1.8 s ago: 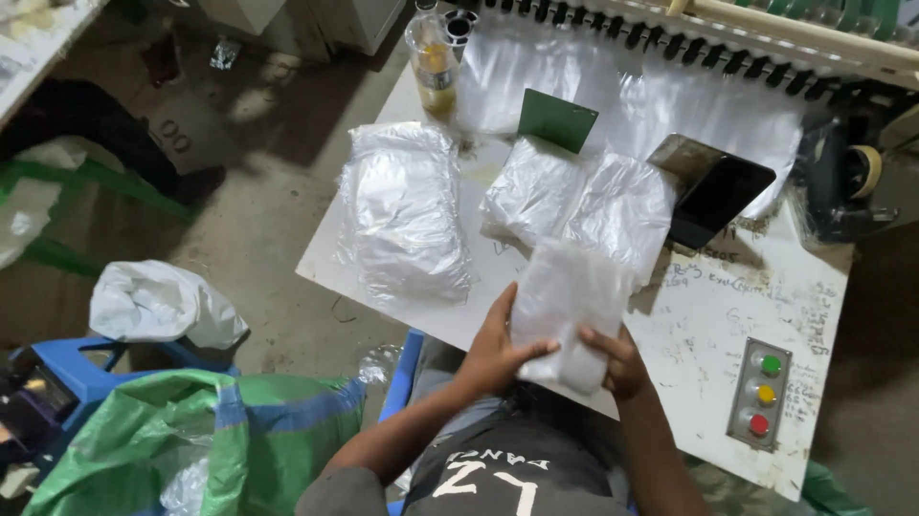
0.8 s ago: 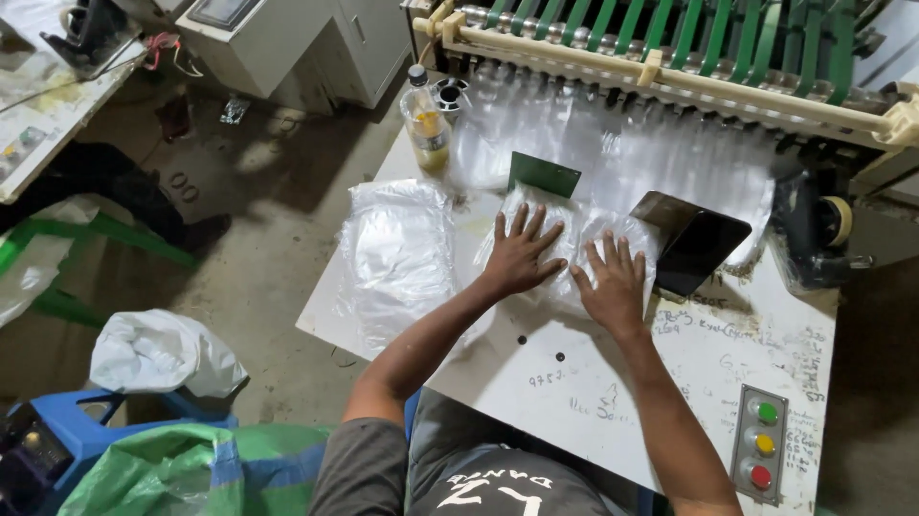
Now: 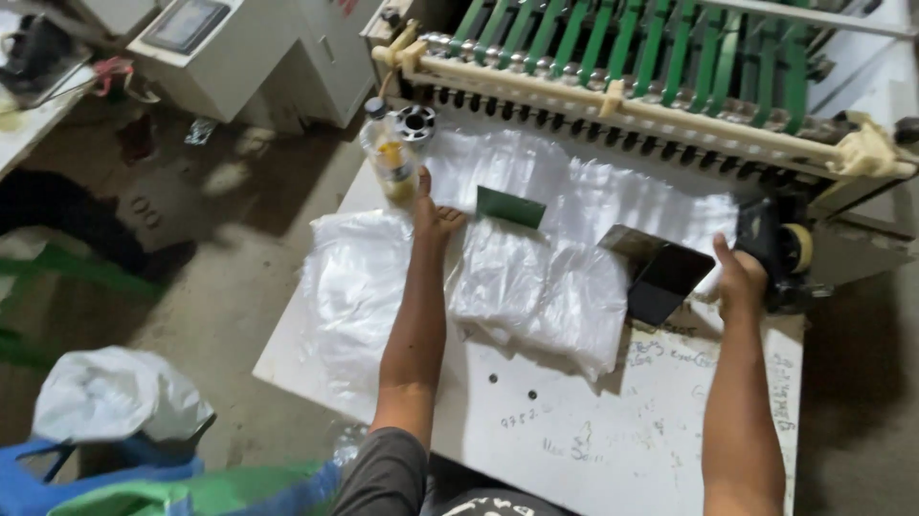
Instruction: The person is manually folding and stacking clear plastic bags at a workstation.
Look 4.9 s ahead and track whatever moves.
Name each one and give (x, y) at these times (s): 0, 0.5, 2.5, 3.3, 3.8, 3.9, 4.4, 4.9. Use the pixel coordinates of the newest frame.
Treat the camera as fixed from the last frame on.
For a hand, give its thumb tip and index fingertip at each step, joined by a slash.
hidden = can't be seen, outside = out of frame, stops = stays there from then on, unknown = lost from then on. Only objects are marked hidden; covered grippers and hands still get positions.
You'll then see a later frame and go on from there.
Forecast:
bundle of clear plastic bags: (495, 169) (461, 149) (530, 395) (520, 426) (531, 431) (525, 434) (670, 441) (560, 460)
bundle of clear plastic bags: (653, 212) (676, 214) (691, 414) stops
single clear plastic bag: hidden hidden hidden (369, 305) (375, 299) (368, 309) (528, 427) (493, 423)
left hand: (423, 170)/(433, 193) (478, 177)/(460, 176) (480, 408)/(482, 412) (502, 409)/(497, 391) (383, 340)/(377, 343) (387, 344)/(384, 349) (461, 372)/(516, 390) (475, 376)/(473, 382)
right hand: (716, 237)/(722, 262) (700, 248)/(717, 244) (567, 451)/(590, 413) (530, 445)/(532, 426) (537, 442)/(552, 407) (536, 450)/(550, 419) (645, 458)/(677, 444) (578, 489)/(568, 443)

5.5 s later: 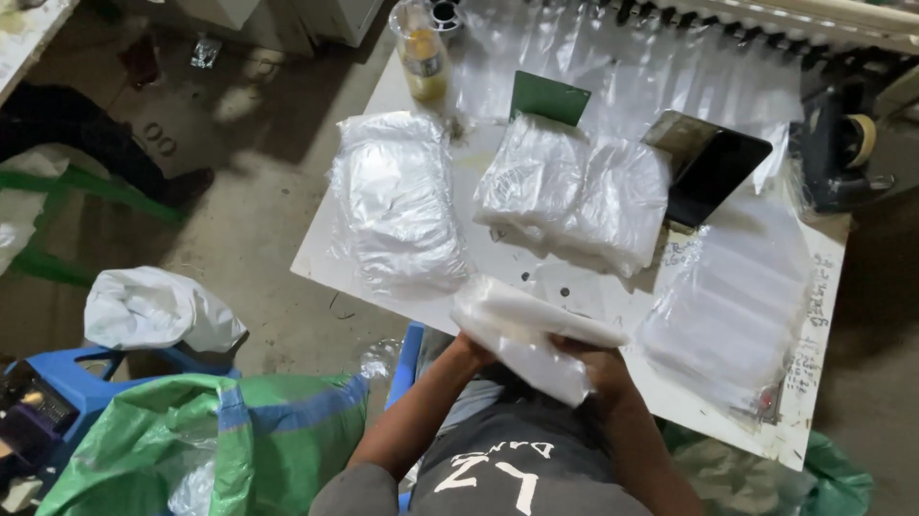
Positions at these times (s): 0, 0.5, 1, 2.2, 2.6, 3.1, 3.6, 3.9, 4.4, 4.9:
bundle of clear plastic bags: (534, 333) (581, 322) (571, 274) (569, 290) (549, 289) (565, 301) stops
bundle of clear plastic bags: (729, 308) (729, 308) (729, 308) (729, 308) (729, 308) (729, 308) (760, 298) (724, 345) (588, 447) (556, 417)
single clear plastic bag: (514, 322) (558, 306) (573, 279) (579, 281) (568, 281) (607, 299) stops
left hand: (519, 305)/(511, 308) (538, 293)/(557, 280) (594, 358)/(595, 349) (518, 296)/(516, 261) (514, 295)/(512, 260) (515, 301)/(510, 273) (561, 328)/(552, 290) (634, 361)/(620, 314) (541, 409)/(528, 432) (501, 348)/(555, 391)
right hand: (559, 337)/(566, 321) (578, 337)/(573, 312) (607, 299)/(594, 287) (487, 307)/(515, 256) (505, 308)/(521, 269) (750, 290)/(766, 273) (752, 283)/(755, 273) (707, 419)/(688, 405) (603, 448)/(539, 416) (575, 429)/(570, 400)

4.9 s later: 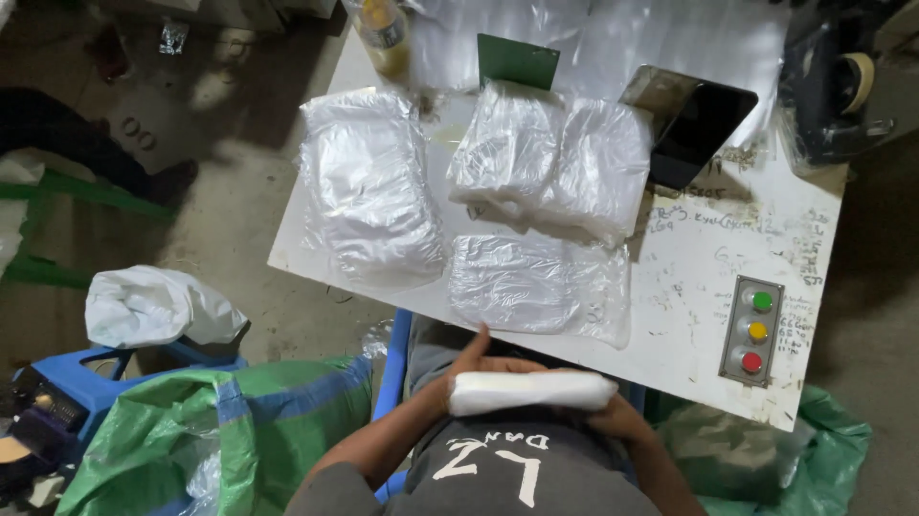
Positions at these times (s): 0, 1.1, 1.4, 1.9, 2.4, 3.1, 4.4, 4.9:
bundle of clear plastic bags: (531, 391) (527, 275) (523, 281) (525, 296) (533, 323) (634, 326) (547, 328) (566, 288)
single clear plastic bag: hidden hidden hidden (356, 187) (364, 182) (526, 299) (515, 315) (545, 277)
left hand: (480, 324)/(537, 363) (505, 281)/(500, 242) (501, 275)/(475, 235) (494, 294)/(456, 256) (383, 227)/(377, 234) (469, 262)/(525, 276) (504, 298)/(500, 300) (516, 296)/(523, 292)
right hand: (556, 400)/(554, 370) (464, 288)/(478, 240) (554, 290)/(609, 259) (558, 312)/(558, 296) (548, 366)/(539, 301) (645, 391)/(660, 326) (571, 326)/(569, 302) (571, 300)/(580, 281)

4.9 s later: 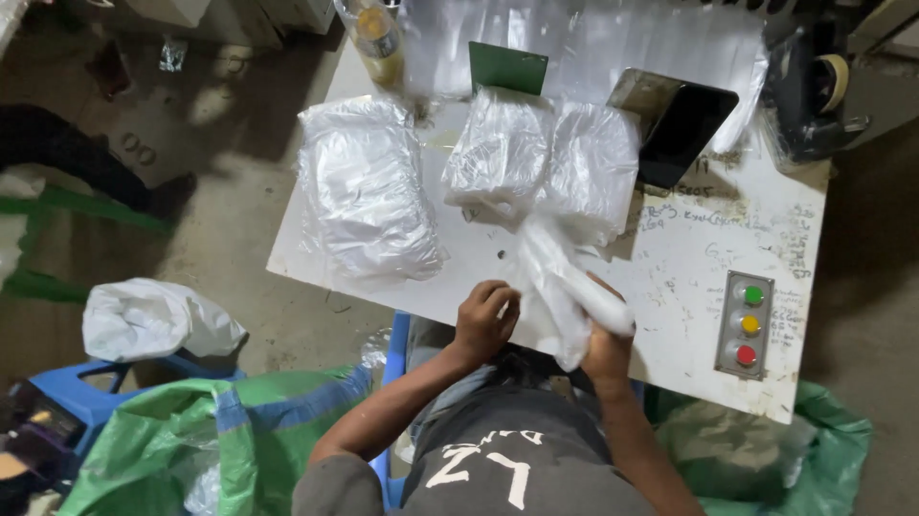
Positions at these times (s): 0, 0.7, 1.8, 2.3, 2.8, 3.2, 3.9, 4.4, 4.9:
bundle of clear plastic bags: (567, 290) (552, 301) (557, 335) (552, 346) (540, 324) (515, 262) (546, 285) (555, 291) (605, 185)
single clear plastic bag: (546, 280) (558, 303) (559, 323) (551, 343) (543, 321) (518, 258) (547, 282) (555, 290) (604, 184)
left hand: (518, 300)/(525, 296) (606, 379)/(612, 354) (558, 302)/(564, 271) (563, 312)/(541, 302) (548, 300)/(540, 294) (510, 288)/(506, 274) (579, 312)/(580, 307) (582, 307)/(583, 306) (567, 232)/(546, 185)
right hand: (573, 301)/(581, 282) (606, 338)/(591, 300) (581, 300)/(587, 284) (573, 314)/(589, 315) (688, 248)/(680, 249) (879, 75)/(836, 107) (784, 215)/(784, 215) (586, 307)/(584, 327) (607, 217)/(649, 165)

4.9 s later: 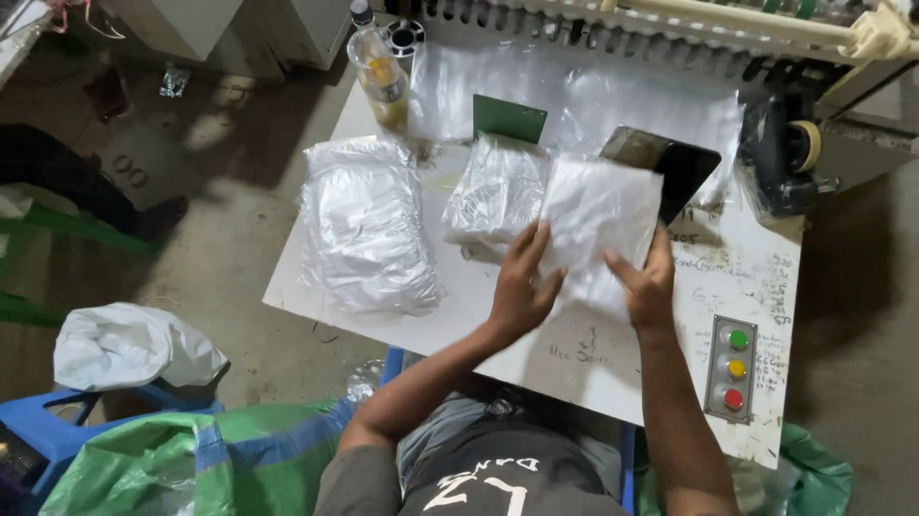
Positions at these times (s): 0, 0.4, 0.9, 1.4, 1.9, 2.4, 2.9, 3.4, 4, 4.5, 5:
bundle of clear plastic bags: (600, 229) (586, 207) stops
bundle of clear plastic bags: (488, 83) (488, 83) (488, 83) (488, 83) (488, 83) (467, 62) (459, 139) (563, 282) (536, 318) (521, 340) (518, 348)
bundle of clear plastic bags: (653, 107) (653, 107) (653, 107) (653, 107) (653, 107) (690, 106) (724, 260) (711, 285) stops
single clear plastic bag: (600, 229) (586, 207) hidden hidden hidden hidden hidden hidden hidden hidden hidden
left hand: (563, 272)/(545, 226) (548, 243)/(538, 214) (463, 295)/(462, 310) (404, 118)/(416, 139) (428, 62)/(452, 87) (473, 72)/(463, 72) (460, 188)/(461, 181) (536, 298)/(526, 272) (483, 318)/(485, 314) (496, 320)/(481, 313) (390, 270)/(374, 265)
right hand: (601, 259)/(641, 213) (571, 198)/(576, 179) (677, 267)/(671, 265) (669, 267)/(670, 262) (727, 152)/(727, 169) (703, 139)/(721, 139) (702, 334)/(699, 280) (582, 302)/(583, 281) (555, 394)/(608, 329) (544, 382)/(532, 345) (521, 357)/(515, 327)

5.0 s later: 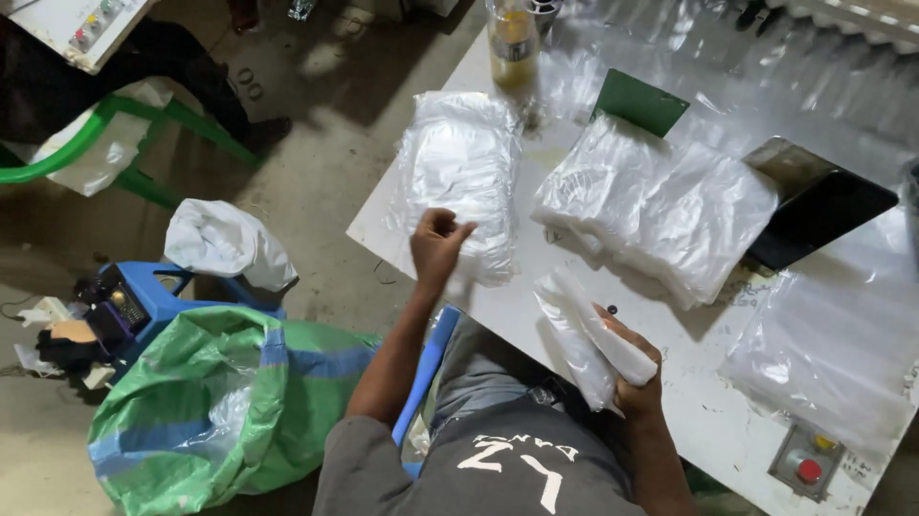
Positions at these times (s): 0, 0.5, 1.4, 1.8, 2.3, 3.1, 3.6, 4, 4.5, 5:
bundle of clear plastic bags: (592, 341) (673, 404) (668, 388) (593, 367) (615, 359) (597, 300) (600, 325) (603, 322) (585, 313) (585, 313)
single clear plastic bag: (462, 186) (570, 291) (566, 321) (572, 340) (599, 340) (608, 319) (620, 333) (627, 335) (609, 325) (609, 325)
left hand: (479, 230)/(464, 222) (555, 281)/(564, 279) (541, 301)/(539, 305) (572, 332)/(566, 328) (577, 316)/(593, 303) (638, 452)/(651, 430) (585, 318)/(584, 274) (565, 317)/(576, 279) (549, 306)/(537, 270) (562, 309)/(560, 284)
right hand: (593, 351)/(595, 320) (686, 416)/(702, 386) (667, 411)/(681, 369) (599, 376)/(598, 345) (623, 382)/(624, 360) (647, 296)/(612, 278) (677, 321)/(685, 310) (524, 316)/(561, 267) (905, 329)/(917, 318) (881, 303)/(880, 293)

